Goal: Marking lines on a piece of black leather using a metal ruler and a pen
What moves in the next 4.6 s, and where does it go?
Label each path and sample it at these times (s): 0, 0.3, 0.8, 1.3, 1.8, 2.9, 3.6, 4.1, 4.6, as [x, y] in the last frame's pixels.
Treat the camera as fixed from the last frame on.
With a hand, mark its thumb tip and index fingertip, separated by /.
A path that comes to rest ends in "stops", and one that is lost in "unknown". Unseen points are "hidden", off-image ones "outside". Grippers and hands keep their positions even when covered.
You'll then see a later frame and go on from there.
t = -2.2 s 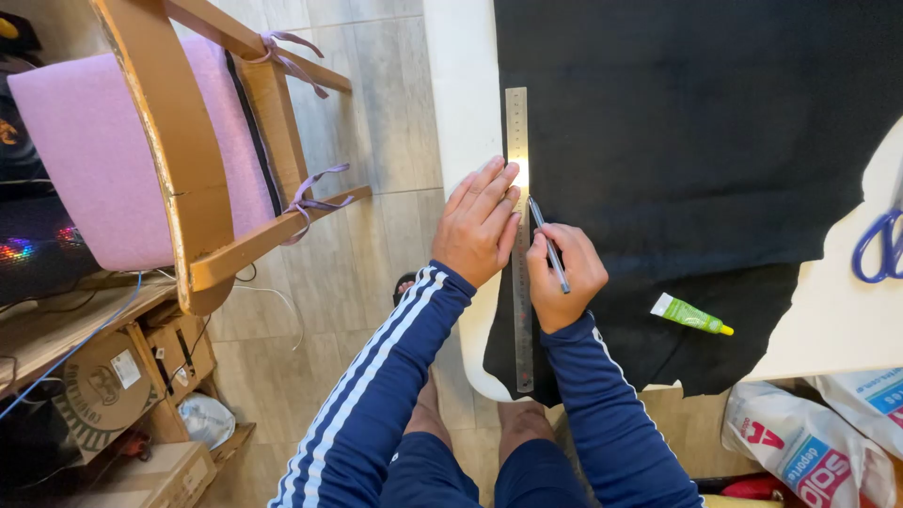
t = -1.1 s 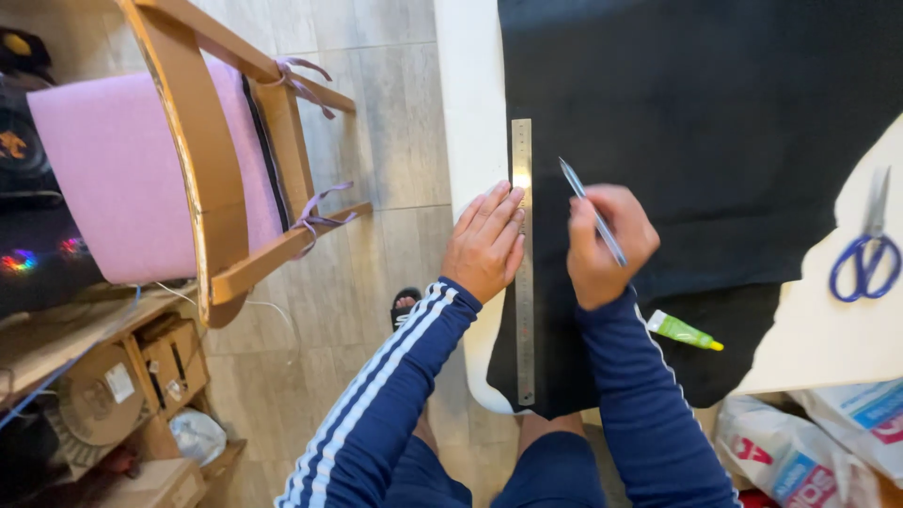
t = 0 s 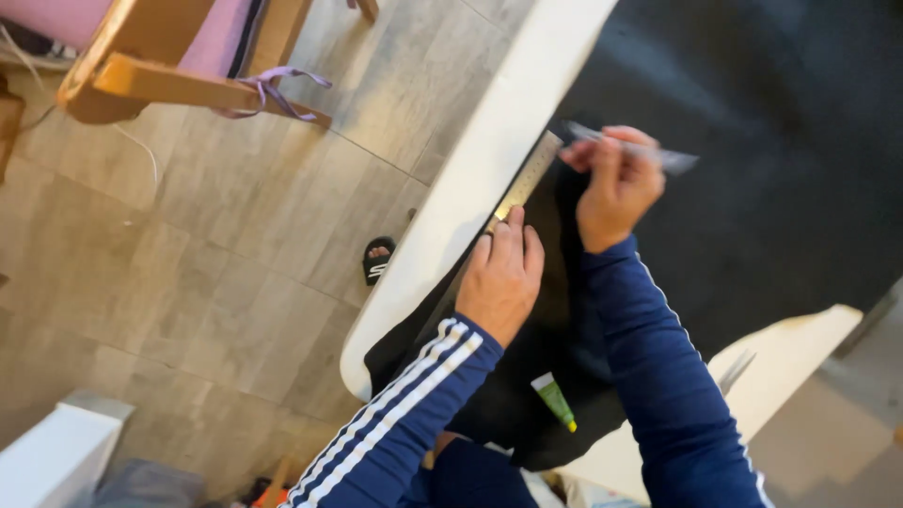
clear ballpoint pen: [631, 147] [611, 102] [605, 102] [595, 96] [635, 151] [577, 82] [564, 103] [580, 142] [577, 142]
left hand: [530, 244]/[532, 227] [556, 279]/[534, 233] [556, 289]/[532, 233] [552, 290]/[527, 237] [549, 283]/[525, 240] [513, 258]/[521, 245] [540, 279]/[520, 249] [541, 282]/[522, 248] [528, 342]/[485, 295]
right hand: [610, 138]/[603, 132] [586, 99]/[580, 116] [581, 99]/[579, 112] [565, 98]/[569, 116] [618, 142]/[605, 134] [558, 97]/[575, 114] [543, 120]/[560, 132] [561, 141]/[548, 157] [559, 144]/[551, 160]

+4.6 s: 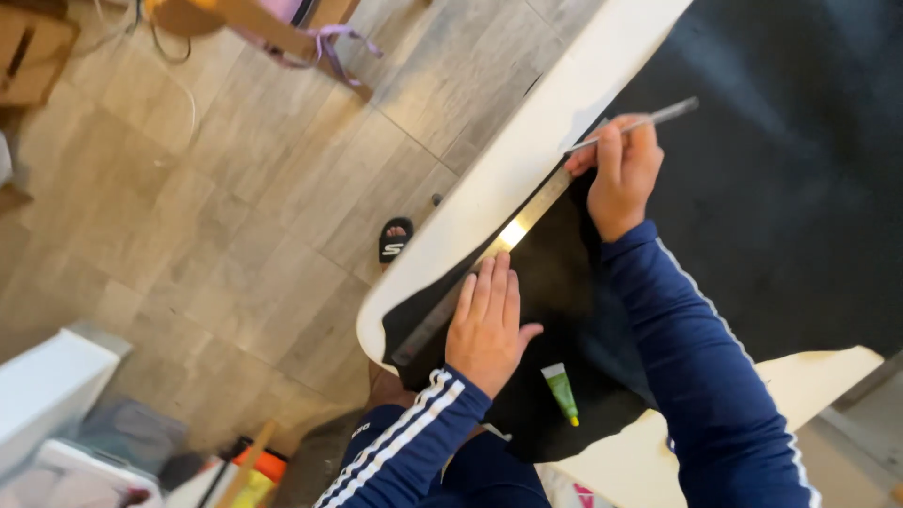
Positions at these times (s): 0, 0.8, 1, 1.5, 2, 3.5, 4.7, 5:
metal ruler: [505, 241] [505, 246] [505, 244] [508, 244] [502, 249] [484, 269] [496, 253] [495, 254]
clear ballpoint pen: [631, 126] [615, 119] [556, 190] [548, 209] [545, 213] [518, 254] [407, 365] [410, 356]
left hand: [547, 324]/[512, 270] [552, 312]/[518, 274] [548, 313]/[516, 273] [548, 315]/[516, 272] [545, 318]/[511, 276] [490, 375]/[450, 339] [498, 357]/[468, 333] [495, 359]/[468, 332]
right hand: [613, 124]/[600, 142] [590, 127]/[588, 138] [528, 202]/[539, 218] [521, 219]/[528, 241] [509, 221]/[512, 224] [489, 262]/[495, 261] [386, 374]/[385, 371] [390, 365]/[391, 363]

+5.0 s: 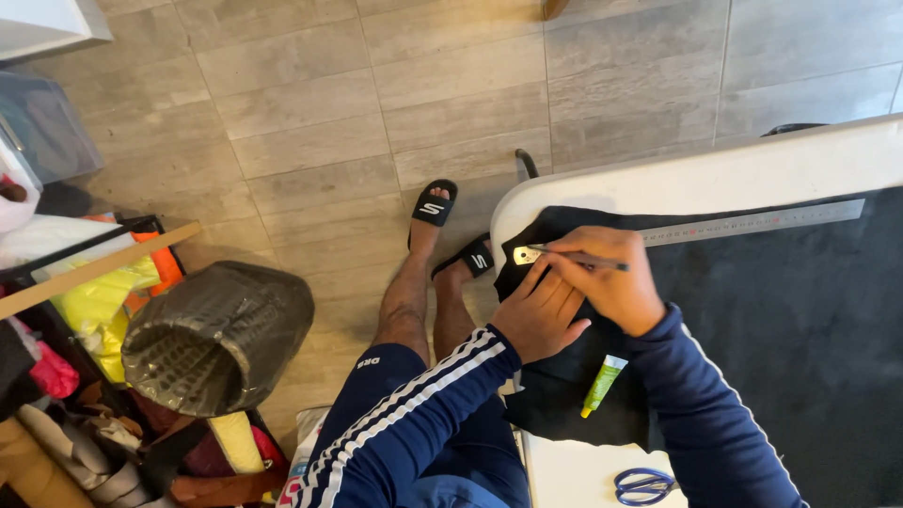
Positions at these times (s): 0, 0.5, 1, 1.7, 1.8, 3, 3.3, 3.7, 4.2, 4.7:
clear ballpoint pen: [578, 257] [652, 265] [737, 304] [743, 276] [706, 284] [603, 300] [675, 294] [763, 281] outside [895, 319]
left hand: [590, 316]/[586, 277] [592, 317]/[593, 271] [595, 268]/[587, 266] [605, 251]/[580, 255] [605, 249]/[581, 256] [600, 244]/[580, 250] [598, 256]/[585, 257] [608, 275]/[600, 267] [590, 274]/[607, 258] [581, 275]/[603, 263]
right hand: [548, 250]/[549, 249] [612, 246]/[614, 250] [719, 286]/[715, 280] [724, 259]/[718, 261] [690, 263]/[683, 268] [581, 283]/[585, 276] [654, 271]/[658, 268] [743, 261]/[743, 260] outside/[900, 303] [889, 313]/[896, 300]

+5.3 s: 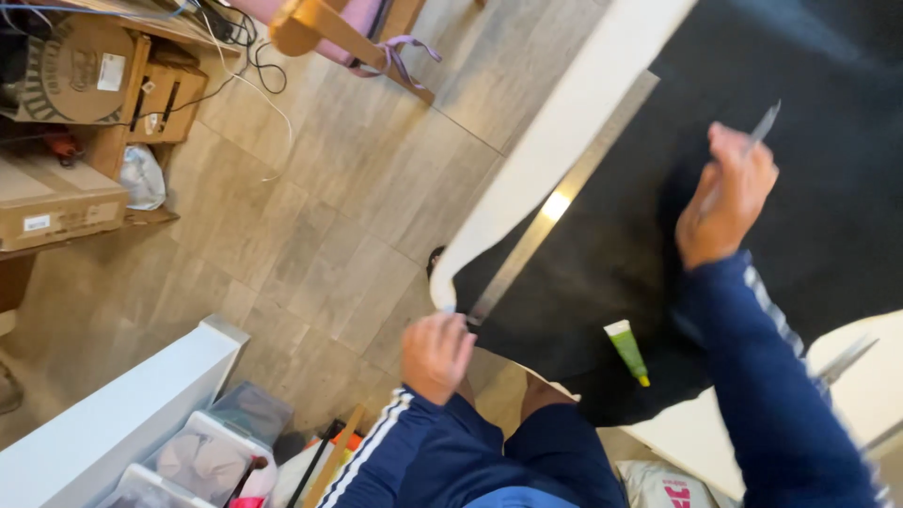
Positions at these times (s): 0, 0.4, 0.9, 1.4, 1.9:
metal ruler: [562, 199] [562, 199] [555, 200] [593, 213] [540, 220]
clear ballpoint pen: [738, 159] [515, 346] [547, 325] [549, 326] [553, 333]
left hand: [470, 332]/[461, 317] [474, 309]/[476, 274] [480, 319]/[475, 287] [457, 245]/[461, 224] [445, 303]/[448, 300]
right hand: [714, 170]/[709, 140] [488, 347]/[495, 337] [515, 322]/[528, 312] [519, 323]/[531, 313] [524, 335]/[535, 321]

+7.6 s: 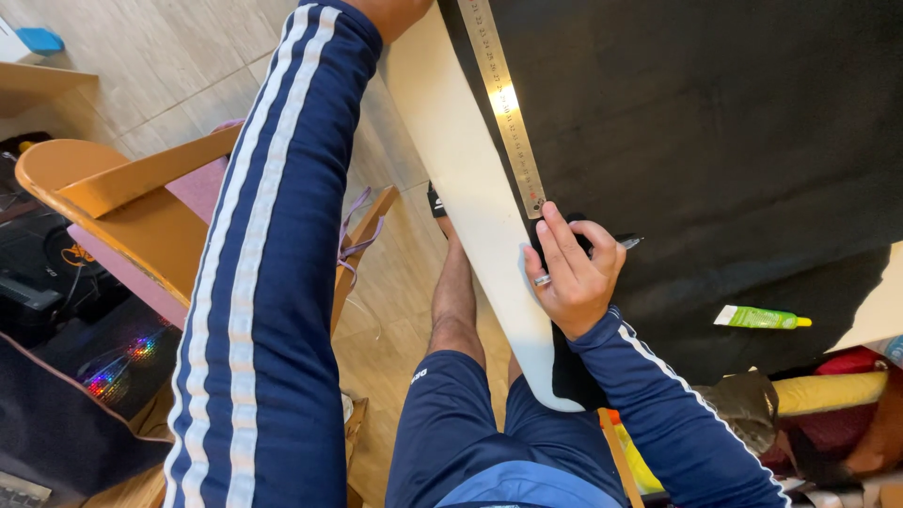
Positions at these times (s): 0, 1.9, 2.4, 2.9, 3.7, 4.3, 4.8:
metal ruler: [491, 59] [484, 51] [484, 61] [490, 84] stops
clear ballpoint pen: [595, 254] [589, 254] [592, 254] [627, 304] [592, 280] [585, 257] [580, 249]
right hand: [526, 247]/[537, 221] [528, 242]/[533, 225] [530, 244]/[531, 231] [642, 346]/[628, 278] [567, 323]/[576, 271] [590, 267]/[576, 246] [584, 247]/[571, 233]

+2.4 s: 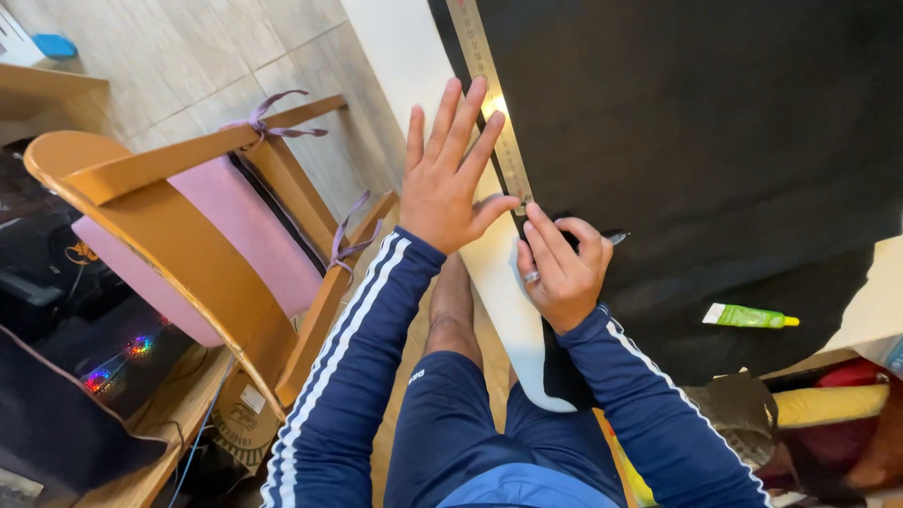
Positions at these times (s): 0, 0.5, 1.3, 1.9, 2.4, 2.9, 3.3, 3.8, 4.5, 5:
metal ruler: [481, 63] [487, 86] [488, 84] [489, 83] [487, 82] [485, 70] [485, 62] [478, 50] [468, 27] outside
clear ballpoint pen: [584, 250] [619, 298] [585, 276] [578, 252] [573, 246] [562, 190] [556, 195] [549, 167] [545, 147] outside
right hand: [524, 240]/[526, 228] [632, 338]/[620, 274] [560, 317]/[569, 266] [582, 262]/[570, 242] [578, 243]/[565, 229] [558, 187]/[545, 181] [554, 190]/[543, 180] [544, 159]/[536, 145] [541, 136]/[532, 123] outside

